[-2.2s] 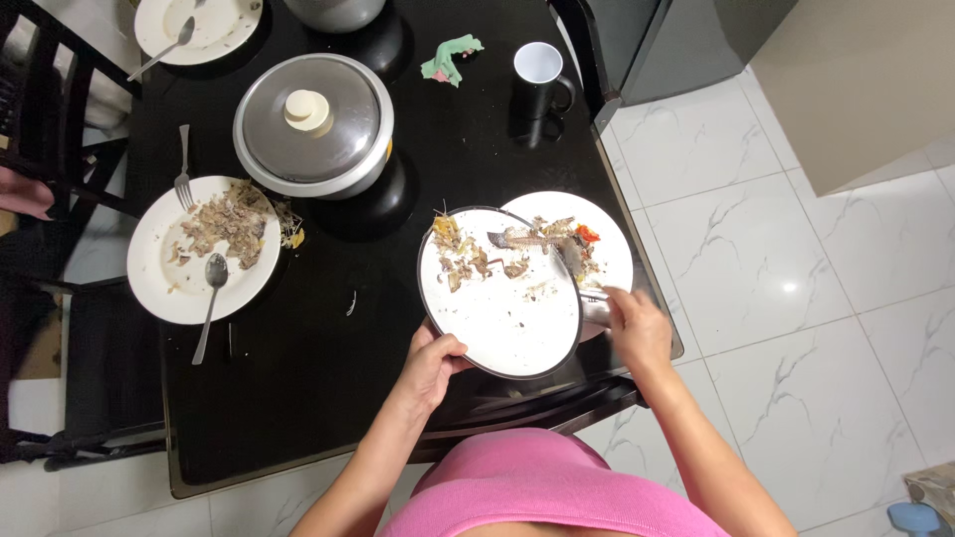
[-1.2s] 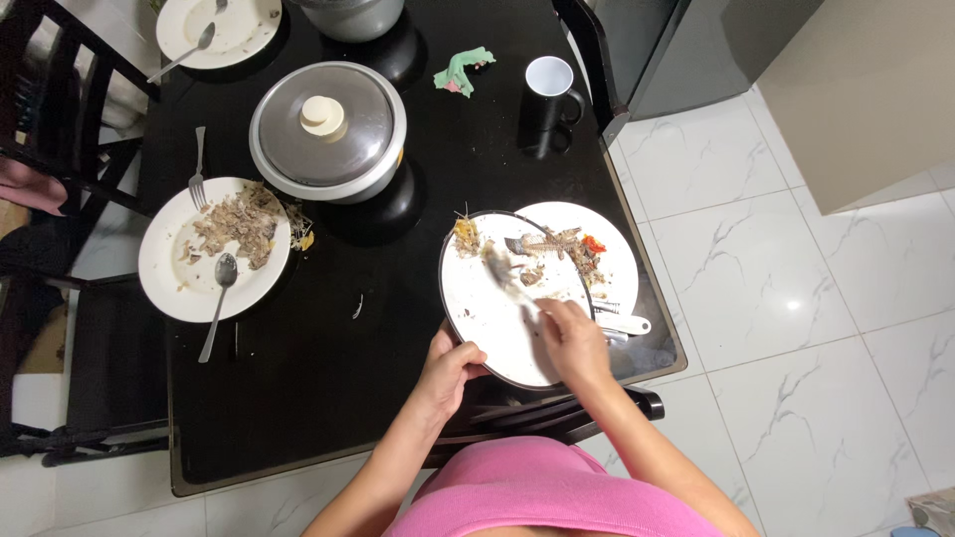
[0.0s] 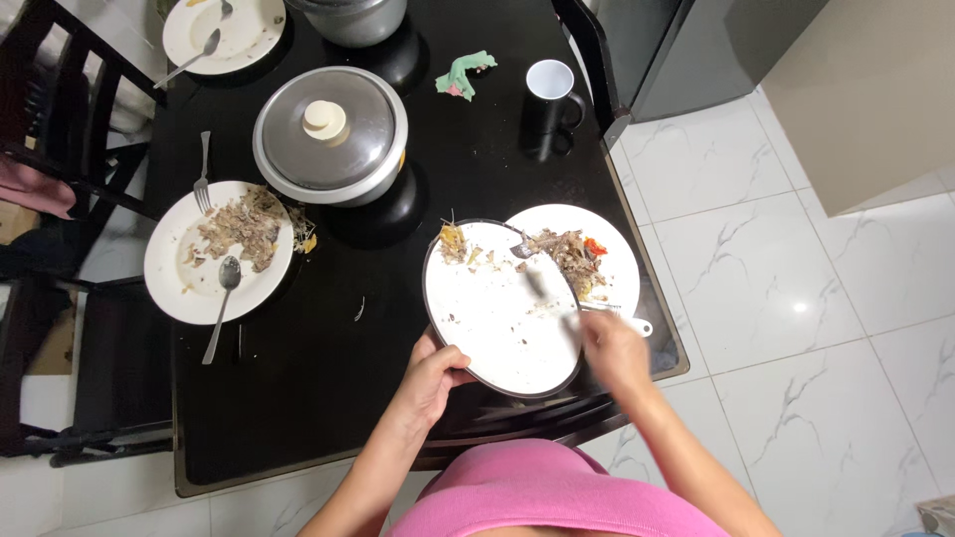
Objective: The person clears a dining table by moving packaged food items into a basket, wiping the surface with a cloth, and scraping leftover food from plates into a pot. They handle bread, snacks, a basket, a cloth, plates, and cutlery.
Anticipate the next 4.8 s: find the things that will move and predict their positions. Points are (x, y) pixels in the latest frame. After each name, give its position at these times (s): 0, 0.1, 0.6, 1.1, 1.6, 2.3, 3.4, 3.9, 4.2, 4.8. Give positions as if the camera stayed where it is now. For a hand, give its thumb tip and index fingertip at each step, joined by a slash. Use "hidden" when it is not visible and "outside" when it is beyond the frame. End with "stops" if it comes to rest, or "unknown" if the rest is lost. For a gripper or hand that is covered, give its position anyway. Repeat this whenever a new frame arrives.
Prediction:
white plate with black rim: (501, 309) (502, 311) (507, 308) (491, 323) (484, 322) (509, 328) (503, 321) (508, 319) (501, 317) (499, 314)
metal spoon: (555, 304) (573, 291) (531, 292) (547, 298) (561, 285) (499, 282) (520, 300) (484, 287) (561, 281) (538, 282)
left hand: (463, 355)/(464, 315) (463, 356)/(464, 316) (468, 351)/(471, 312) (442, 363)/(452, 331) (437, 366)/(445, 328) (466, 366)/(469, 324) (458, 356)/(464, 318) stops
right hand: (583, 329)/(579, 318) (594, 311)/(590, 302) (561, 314)/(554, 304) (579, 320)/(576, 311) (574, 304)/(572, 295) (519, 314)/(514, 299) (545, 330)/(539, 319) (510, 322)/(502, 305) (570, 313)/(563, 299) (559, 313)/(550, 302)

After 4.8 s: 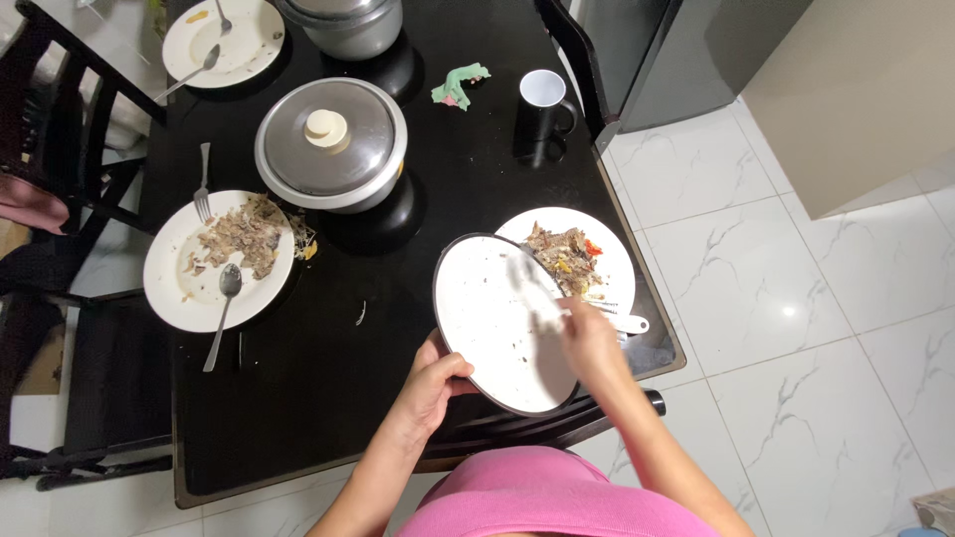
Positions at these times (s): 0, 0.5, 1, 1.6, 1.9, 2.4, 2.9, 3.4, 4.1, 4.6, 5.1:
white plate with black rim: (507, 324) (505, 317) (508, 322) (499, 320) (493, 316) (488, 298) stops
metal spoon: (543, 291) (543, 300) (531, 282) (572, 290) (581, 298) (583, 307) (556, 314) (566, 301) (548, 289) (581, 308) (583, 311)
left hand: (468, 362)/(467, 323) (464, 356)/(466, 317) (466, 359)/(468, 318) (458, 361)/(455, 319) (449, 357)/(452, 314) (450, 348)/(447, 301) (453, 344)/(451, 300) (458, 346)/(453, 300) (454, 353)/(452, 307) stops
right hand: (566, 321)/(556, 310) (572, 329)/(566, 318) (552, 313)/(545, 301) (585, 311)/(581, 295) (598, 314)/(593, 299) (604, 327)/(599, 312) (593, 340)/(584, 319) (591, 328)/(585, 315) (578, 312)/(569, 296) (603, 314)/(595, 297) (606, 318)/(597, 302)

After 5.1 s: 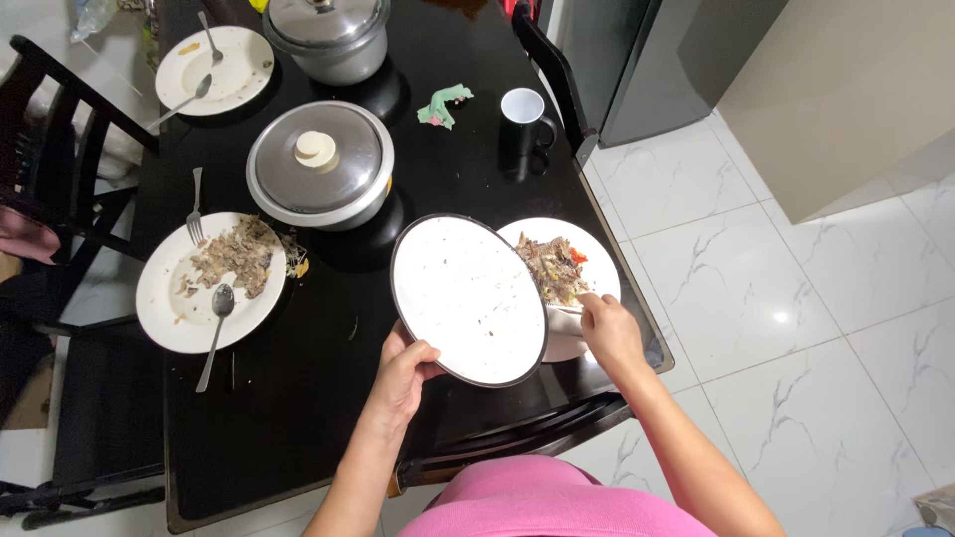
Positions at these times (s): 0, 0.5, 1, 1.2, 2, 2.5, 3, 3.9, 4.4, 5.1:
white plate with black rim: (469, 300) (468, 296) (467, 295) (466, 295) (462, 288) (464, 297) (406, 324) (412, 368) (409, 379) (405, 381)
metal spoon: (563, 309) (529, 298) (543, 315) (564, 308) (501, 340) (511, 323) (557, 310) (554, 290) (546, 285) (485, 343)
left hand: (434, 347)/(429, 308) (437, 346)/(430, 306) (435, 345)/(427, 305) (432, 345)/(426, 304) (437, 339)/(429, 304) (435, 347)/(429, 306) (371, 391)/(372, 359) (381, 443)/(384, 422) (351, 437)/(335, 435) (349, 434)/(335, 423)
right hand: (585, 314)/(575, 299) (563, 320)/(553, 305) (571, 338)/(563, 324) (588, 325)/(581, 311) (549, 372)/(536, 354) (548, 355)/(538, 340) (586, 314)/(581, 299) (580, 320)/(573, 300) (578, 304)/(566, 288) (518, 367)/(505, 349)

